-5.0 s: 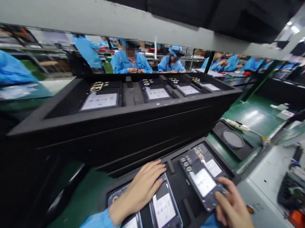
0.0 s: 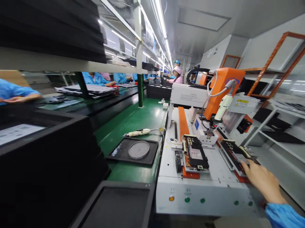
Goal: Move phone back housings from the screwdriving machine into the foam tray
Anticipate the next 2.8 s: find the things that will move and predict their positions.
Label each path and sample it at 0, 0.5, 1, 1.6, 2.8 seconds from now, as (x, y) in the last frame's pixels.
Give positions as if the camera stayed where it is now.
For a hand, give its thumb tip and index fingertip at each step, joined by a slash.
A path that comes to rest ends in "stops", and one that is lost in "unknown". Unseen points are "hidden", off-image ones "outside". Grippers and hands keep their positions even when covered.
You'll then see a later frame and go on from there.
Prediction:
orange-edged phone back housing: (238, 156) (242, 153) outside outside outside
right hand: (241, 160)/(245, 160) (254, 155)/(254, 150) outside/(122, 227) outside (116, 216)/(110, 211)

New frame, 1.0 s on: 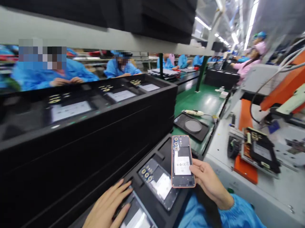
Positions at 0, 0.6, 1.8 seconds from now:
orange-edged phone back housing: (183, 161) (167, 169) (171, 158)
right hand: (189, 167)/(181, 162) (174, 172)/(166, 167) (176, 155)/(173, 150)

